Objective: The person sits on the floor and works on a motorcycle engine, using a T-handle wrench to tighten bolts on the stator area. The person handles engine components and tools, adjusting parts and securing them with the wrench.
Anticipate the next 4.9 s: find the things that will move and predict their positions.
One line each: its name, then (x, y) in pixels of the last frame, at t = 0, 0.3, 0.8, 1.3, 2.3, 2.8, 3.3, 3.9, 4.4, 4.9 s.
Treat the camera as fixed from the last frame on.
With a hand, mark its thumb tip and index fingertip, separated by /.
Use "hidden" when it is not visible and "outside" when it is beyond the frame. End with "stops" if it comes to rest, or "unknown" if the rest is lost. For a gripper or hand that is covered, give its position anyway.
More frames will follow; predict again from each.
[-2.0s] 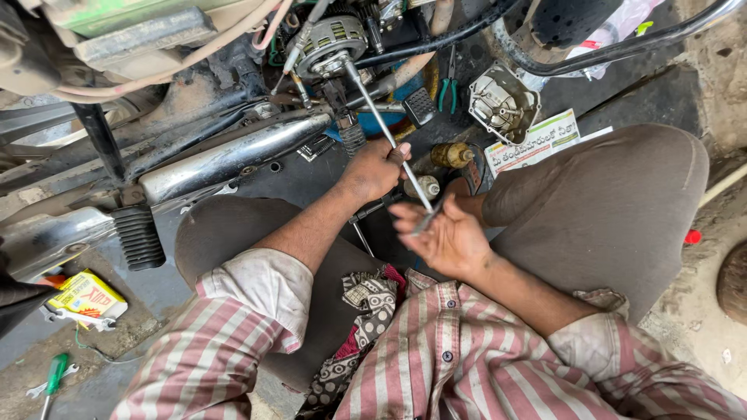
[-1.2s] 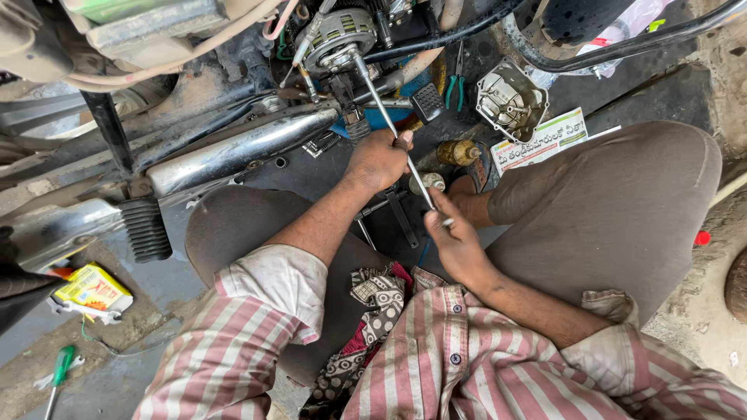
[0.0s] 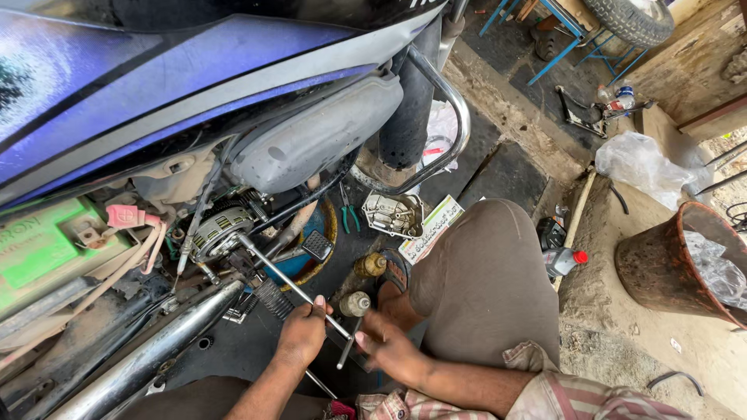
long steel T-handle socket wrench: (296, 288) (295, 292) (295, 284) (280, 303) (277, 301) stops
left hand: (320, 296)/(329, 318) (312, 295)/(320, 314) (314, 287)/(325, 305) (234, 270)/(247, 264) (241, 268)/(229, 248) (240, 268)/(222, 253) (279, 289)/(303, 302) (274, 286)/(298, 298) (272, 281)/(293, 294) (266, 280)/(285, 294)
right hand: (358, 332)/(353, 334) (352, 321)/(330, 331) (351, 313)/(323, 331) (333, 359)/(319, 333) (317, 360)/(304, 331) (320, 347)/(308, 318) (346, 331)/(327, 359) (346, 342)/(339, 386) (342, 336)/(328, 343) (342, 341)/(332, 337)

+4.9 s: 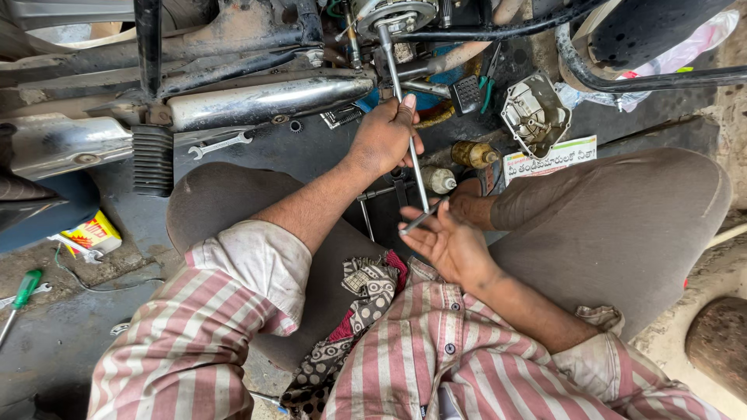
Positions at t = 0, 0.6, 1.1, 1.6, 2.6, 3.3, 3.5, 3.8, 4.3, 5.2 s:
long steel T-handle socket wrench: (405, 121) (397, 122) (400, 119) (399, 131) (394, 122) (393, 129) (395, 133) (412, 114) stops
left hand: (414, 98)/(416, 126) (402, 89)/(405, 121) (402, 84)/(405, 114) (399, 85)/(402, 112) (413, 128)/(415, 166) (406, 108)/(412, 140) (401, 87)/(399, 82) (411, 85)/(403, 60) (409, 96)/(400, 69) (414, 99)/(416, 108)
right hand: (440, 204)/(424, 196) (453, 193)/(428, 189) (426, 209)/(402, 202) (442, 208)/(418, 188) (431, 208)/(401, 203) (409, 214)/(400, 180) (412, 211)/(400, 181) (423, 189)/(416, 168) (419, 182)/(406, 167) (415, 197)/(415, 164)

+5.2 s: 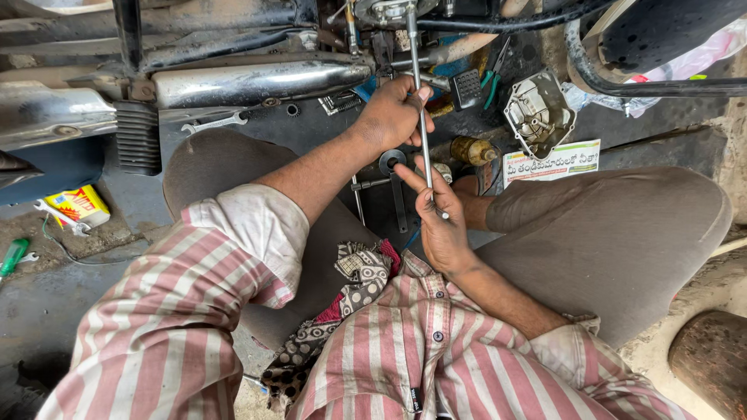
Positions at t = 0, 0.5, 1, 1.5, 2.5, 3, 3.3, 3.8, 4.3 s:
long steel T-handle socket wrench: (421, 106) (421, 114) (423, 115) (429, 111) (424, 109) (429, 113) (427, 110) (430, 109) (423, 124)
left hand: (427, 91)/(429, 100) (428, 94)/(413, 58) (424, 79)/(406, 41) (446, 141)/(444, 165) (443, 140)/(438, 162) (443, 132)/(435, 156) (441, 131)/(434, 150) (446, 156)/(441, 182) (454, 159)/(452, 156)
right hand: (424, 190)/(425, 157) (419, 185)/(416, 163) (423, 196)/(424, 168) (432, 185)/(424, 166) (434, 244)/(438, 234) (434, 238)/(453, 190) (435, 226)/(463, 184) (469, 205)/(428, 204) (450, 198)/(466, 158)

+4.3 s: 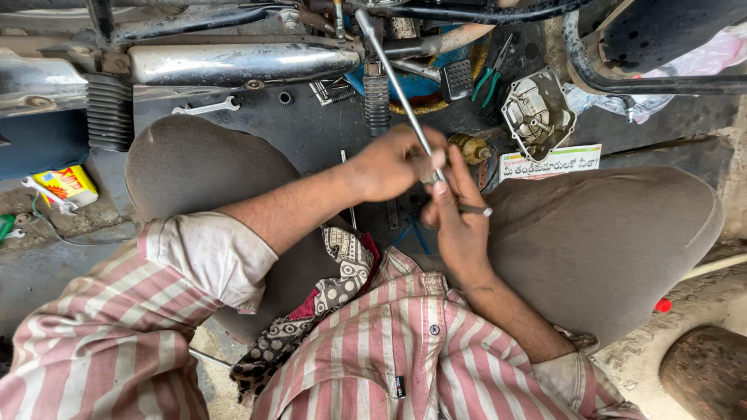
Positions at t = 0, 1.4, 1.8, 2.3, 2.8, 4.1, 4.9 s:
long steel T-handle socket wrench: (407, 107) (411, 91) (396, 86) (404, 95) (410, 94) (376, 107) (379, 91)
left hand: (437, 146)/(437, 144) (419, 83)/(426, 116) (415, 81)/(412, 120) (418, 75)/(416, 116) (423, 77)/(419, 120) (378, 43)/(370, 19) (382, 70)/(369, 22)
right hand: (431, 188)/(450, 146) (425, 170)/(405, 135) (376, 226)/(387, 165) (400, 223)/(405, 211) (389, 217)/(395, 208) (394, 210)/(392, 203) (405, 195)/(398, 184)

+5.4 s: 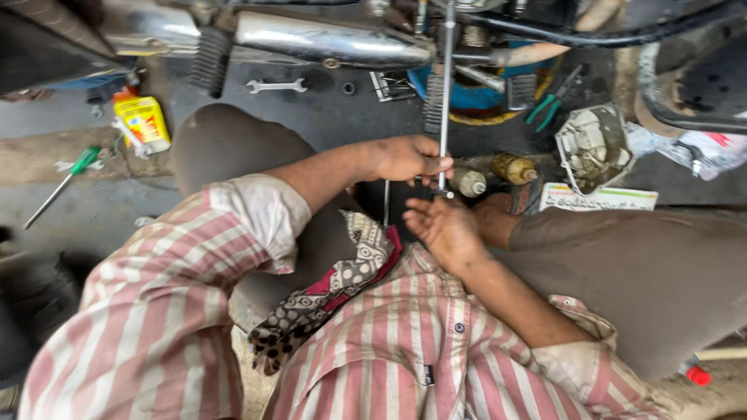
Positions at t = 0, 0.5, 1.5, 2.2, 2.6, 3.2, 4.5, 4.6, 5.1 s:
long steel T-handle socket wrench: (447, 93) (438, 100) (436, 106) (437, 102) (433, 102) (423, 83) (426, 84) (423, 80) (427, 73)
left hand: (453, 166)/(448, 182) (447, 154)/(440, 169) (449, 133)/(438, 153) (445, 130)/(428, 144) (437, 162)/(425, 190) (429, 182)/(434, 180) (401, 118)/(427, 148) (402, 118)/(429, 155) (418, 123)/(423, 159)
right hand: (436, 197)/(427, 194) (407, 234)/(431, 179) (412, 238)/(414, 188) (434, 170)/(432, 142) (404, 185)/(457, 128) (410, 158)/(416, 118) (412, 181)/(422, 140) (415, 179)/(424, 145) (428, 164)/(434, 154)

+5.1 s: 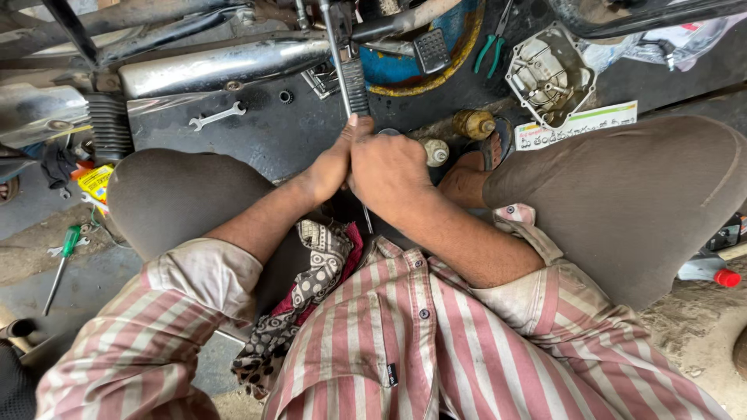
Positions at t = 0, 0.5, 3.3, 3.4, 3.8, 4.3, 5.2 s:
long steel T-handle socket wrench: (337, 64) (336, 68) (367, 82) (358, 81) (381, 105) (382, 83) (369, 81)
right hand: (364, 160)/(368, 146) (357, 161)/(365, 153) (373, 193)/(377, 192) (368, 188)/(370, 186) (366, 177)/(363, 164) (390, 173)/(396, 140) (369, 145)/(383, 115)

